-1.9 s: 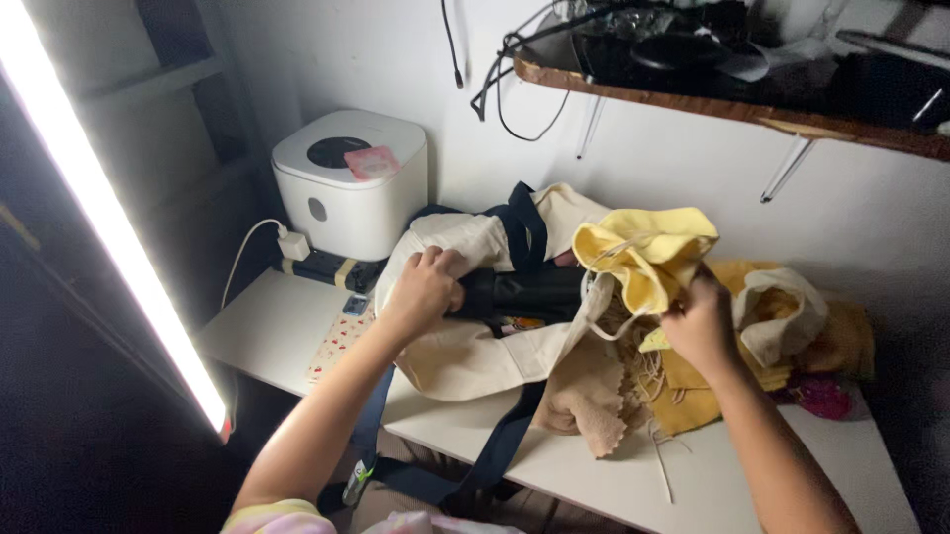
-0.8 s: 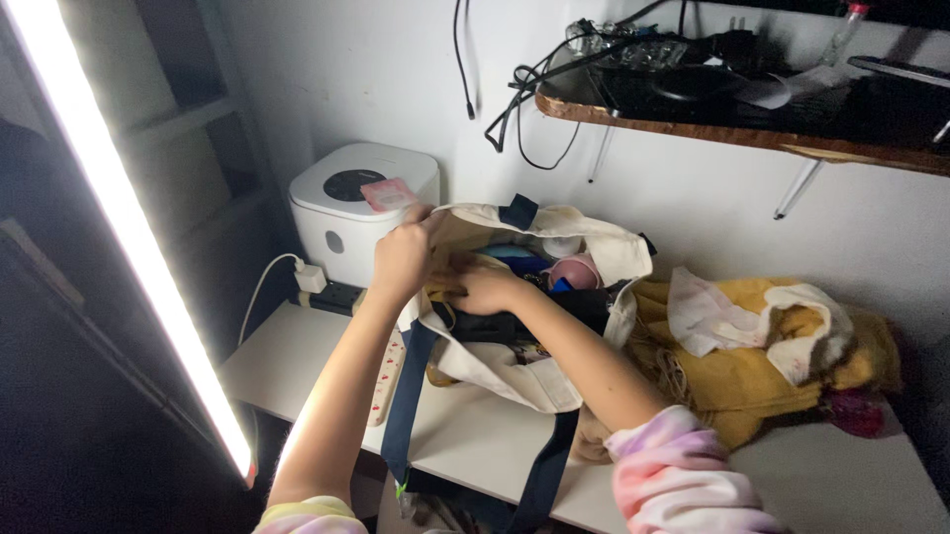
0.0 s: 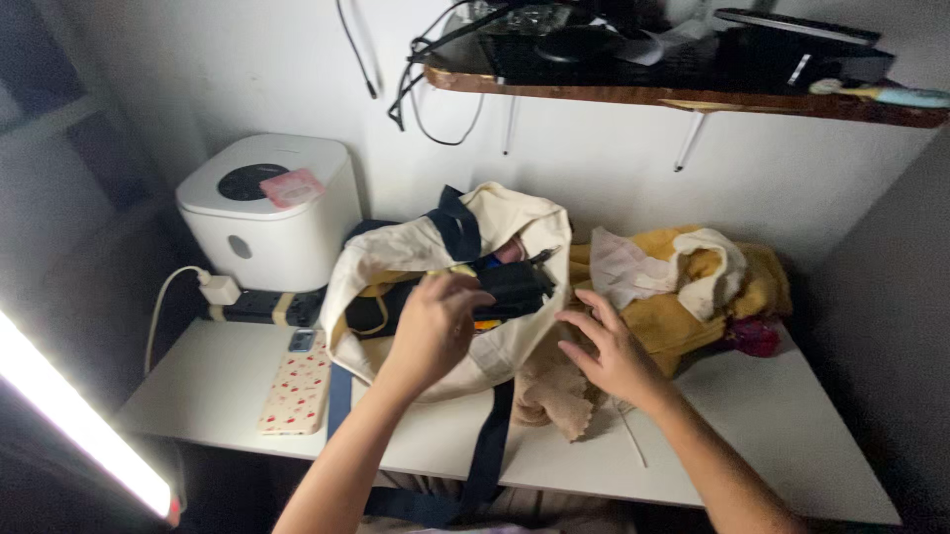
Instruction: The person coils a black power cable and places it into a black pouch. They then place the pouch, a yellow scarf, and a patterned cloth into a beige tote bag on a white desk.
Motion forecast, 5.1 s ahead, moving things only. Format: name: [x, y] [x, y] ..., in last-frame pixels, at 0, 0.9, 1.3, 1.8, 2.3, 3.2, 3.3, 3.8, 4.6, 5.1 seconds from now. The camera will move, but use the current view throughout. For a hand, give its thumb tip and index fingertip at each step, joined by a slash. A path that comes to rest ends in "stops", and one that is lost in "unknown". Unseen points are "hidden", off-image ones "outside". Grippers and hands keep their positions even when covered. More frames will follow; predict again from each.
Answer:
tan cloth with scalloped edge: [552, 390] [609, 349] [605, 355] [596, 351] [551, 327] [513, 247] [488, 237] [410, 213] hidden hidden
left hand: [462, 315]/[485, 301] [591, 378]/[555, 293] [554, 319]/[559, 303] [552, 324]/[537, 308] [538, 338]/[529, 333] [386, 212]/[390, 199] [382, 185]/[374, 189] [367, 184]/[372, 178] [441, 278]/[453, 272] [589, 358]/[600, 349]
right hand: [564, 348]/[562, 319] [632, 333]/[626, 314] [654, 339]/[651, 302] [608, 340]/[605, 325] [549, 347]/[552, 322] [555, 271]/[544, 232] [543, 253]/[526, 222] [439, 208]/[426, 206] [531, 282]/[517, 272] [651, 267]/[646, 259]

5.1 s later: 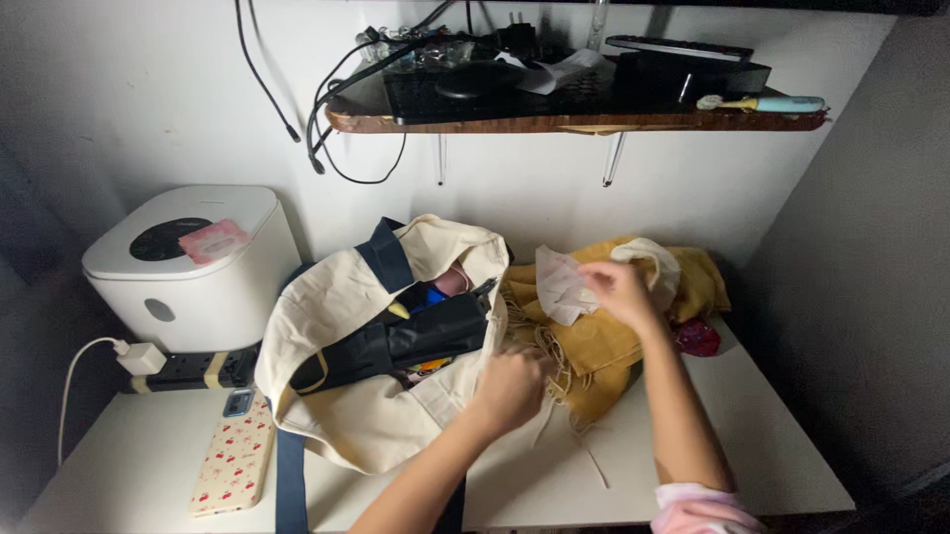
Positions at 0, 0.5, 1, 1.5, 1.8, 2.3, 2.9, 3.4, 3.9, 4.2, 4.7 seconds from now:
thin white and pink wipe: [564, 285] [564, 285] [566, 278] [632, 342] [622, 465] stops
cream cloth bib: [653, 268] [656, 263] [639, 281] [639, 281] [639, 281] [629, 284] [574, 351] [551, 380] [547, 364] [556, 381] [541, 395]
left hand: [536, 383]/[545, 372] [530, 382]/[547, 371] [529, 388]/[530, 383] [528, 386]/[534, 378] [526, 387]/[536, 378] [528, 385]/[535, 374] [546, 394]/[532, 327] [512, 342]/[523, 335] [514, 351]/[524, 332] [526, 359]/[528, 345] [529, 370]/[529, 355]
right hand: [587, 284]/[581, 277] [640, 286]/[652, 256] [549, 308]/[541, 301] [675, 334]/[669, 326] [698, 372]/[697, 360] [637, 291]/[633, 284] [592, 314]/[579, 314] [571, 346]/[551, 320] [565, 341]/[551, 327] [582, 361]/[563, 361] [536, 397]/[530, 355]

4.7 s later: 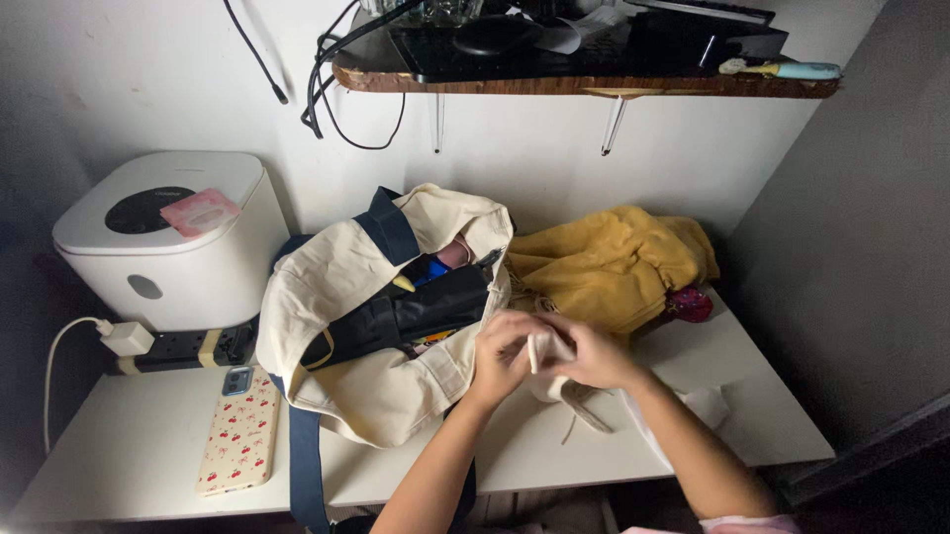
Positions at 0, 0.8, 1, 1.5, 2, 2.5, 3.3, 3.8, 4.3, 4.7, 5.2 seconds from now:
beige tote bag with navy straps: [386, 314] [386, 314] [386, 314] [404, 320] [397, 315] [405, 320] [408, 318] [411, 328] stops
cream cloth bib: [552, 363] [534, 358] [544, 354] [548, 308] [497, 277] [409, 260] [419, 272] [426, 280] stops
yellow fringed scarf: [609, 270] [609, 270] [609, 270] [609, 270] [609, 270] [609, 270] [609, 270] [646, 292] [684, 287] [819, 350] [761, 371]
left hand: [542, 339]/[543, 325] [528, 318]/[547, 309] [524, 332]/[541, 320] [363, 272]/[361, 277] [363, 220]/[363, 219] [348, 198]/[351, 190] [441, 296]/[435, 263] [498, 337]/[496, 290] [504, 321]/[510, 281] [533, 237]/[518, 214] [581, 286]/[565, 292]
right hand: [546, 366]/[539, 324] [563, 391]/[532, 363] [576, 359]/[548, 354] [577, 310]/[561, 310] [511, 270]/[503, 259] [432, 274]/[416, 274] [641, 246]/[643, 225] [682, 249]/[693, 255] [700, 215]/[687, 195] [729, 233]/[710, 192] [721, 228]/[704, 196]

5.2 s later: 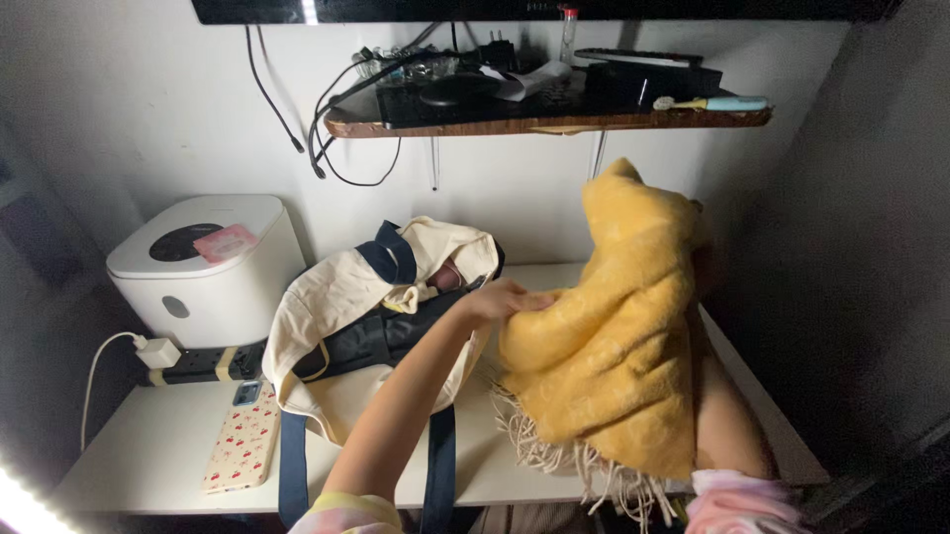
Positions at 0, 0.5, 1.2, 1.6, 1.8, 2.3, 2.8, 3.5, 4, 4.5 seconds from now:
thin white and pink wipe: [659, 431] [659, 431] [702, 423] [664, 396] stops
yellow fringed scarf: [612, 338] [516, 351] [515, 356] [519, 354] [548, 328] [589, 284] [551, 305] [515, 323] stops
left hand: [548, 304]/[540, 312] [435, 235]/[437, 240] [433, 242]/[432, 253] [441, 259]/[461, 271] [451, 268]/[464, 268] [460, 229]/[460, 215] [456, 287]/[462, 245] [515, 361]/[520, 283] [369, 308]/[374, 275] [354, 296]/[359, 258]
right hand: [671, 246]/[658, 219] [668, 407]/[661, 372] [647, 377]/[655, 354] [597, 329]/[584, 322] [652, 279]/[631, 276] [734, 252]/[742, 259] [635, 288]/[634, 279] [517, 331]/[544, 255] [537, 331]/[536, 310] [536, 328]/[539, 311]

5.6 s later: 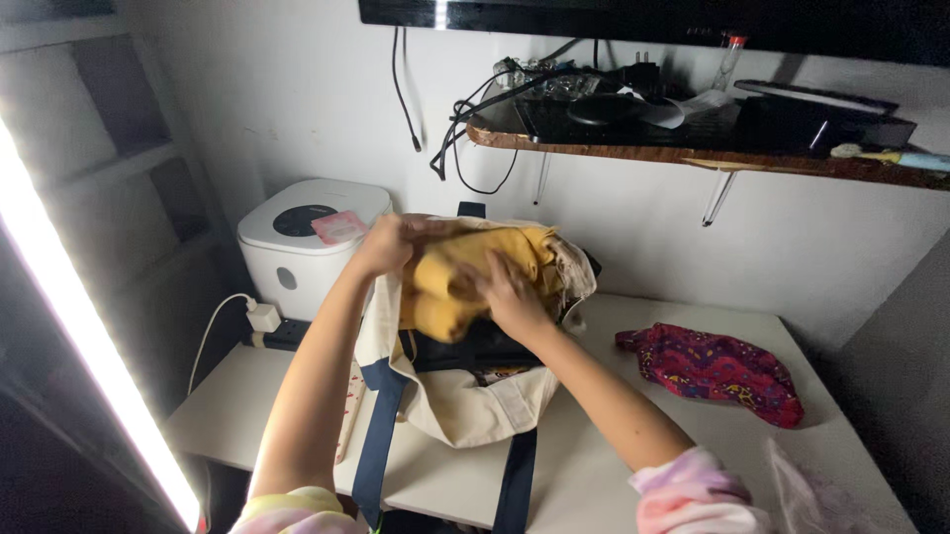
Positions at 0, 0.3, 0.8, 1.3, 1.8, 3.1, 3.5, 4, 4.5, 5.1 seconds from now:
beige tote bag with navy straps: [475, 334] [476, 344] [468, 348] [474, 345] [471, 344] [471, 344] [471, 344] [471, 344] [454, 352] [470, 338]
yellow fringed scarf: [482, 274] [475, 284] [492, 293] [477, 293] stops
pink and purple patterned pouch: [715, 371] [715, 371] [715, 371] [715, 371] [737, 369] [679, 348] [676, 334] [678, 315] [535, 247] [440, 326]
left hand: [402, 255]/[444, 227] [414, 255]/[445, 244] [448, 299]/[461, 302] [453, 290]/[475, 278] [598, 380]/[624, 375] [623, 397]/[622, 365] [615, 386]/[604, 352] [582, 400]/[583, 350] [481, 417]/[493, 392] [447, 419]/[456, 413]
right hand: [487, 286]/[464, 263] [463, 288]/[474, 259] [509, 353]/[467, 331] [664, 380]/[657, 341] [682, 376]/[671, 354] [727, 350]/[712, 327] [664, 362]/[676, 331] [678, 338]/[694, 309] [556, 281]/[561, 278] [503, 349]/[452, 325]

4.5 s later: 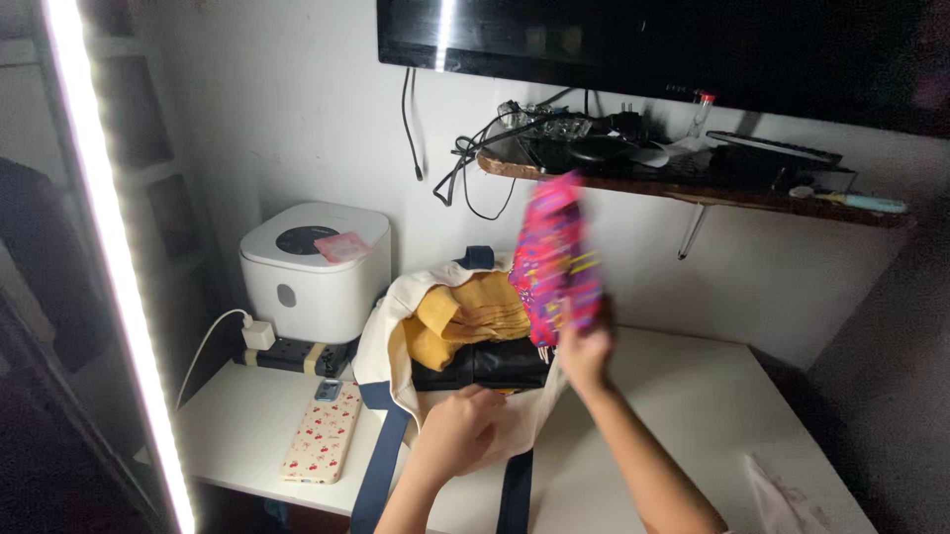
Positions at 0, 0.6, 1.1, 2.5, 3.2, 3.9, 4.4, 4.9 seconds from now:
beige tote bag with navy straps: [460, 368] [474, 355] [484, 345] [515, 324] [515, 313] [506, 309] [510, 319] [505, 324]
pink and purple patterned pouch: [557, 264] [461, 335] [492, 293] [541, 218] stops
left hand: [493, 426]/[506, 403] [459, 428]/[467, 423] [469, 339]/[478, 315] [496, 313]/[490, 299] [476, 249]/[476, 243] [498, 309]/[501, 270] [500, 317]/[502, 287] [494, 329]/[498, 300]
right hand: [565, 300]/[570, 297] [511, 364]/[465, 339] [556, 362]/[512, 341] [601, 243]/[618, 253] [509, 300]/[502, 268] [499, 285]/[495, 265] [598, 276]/[638, 256] [597, 281]/[592, 287]

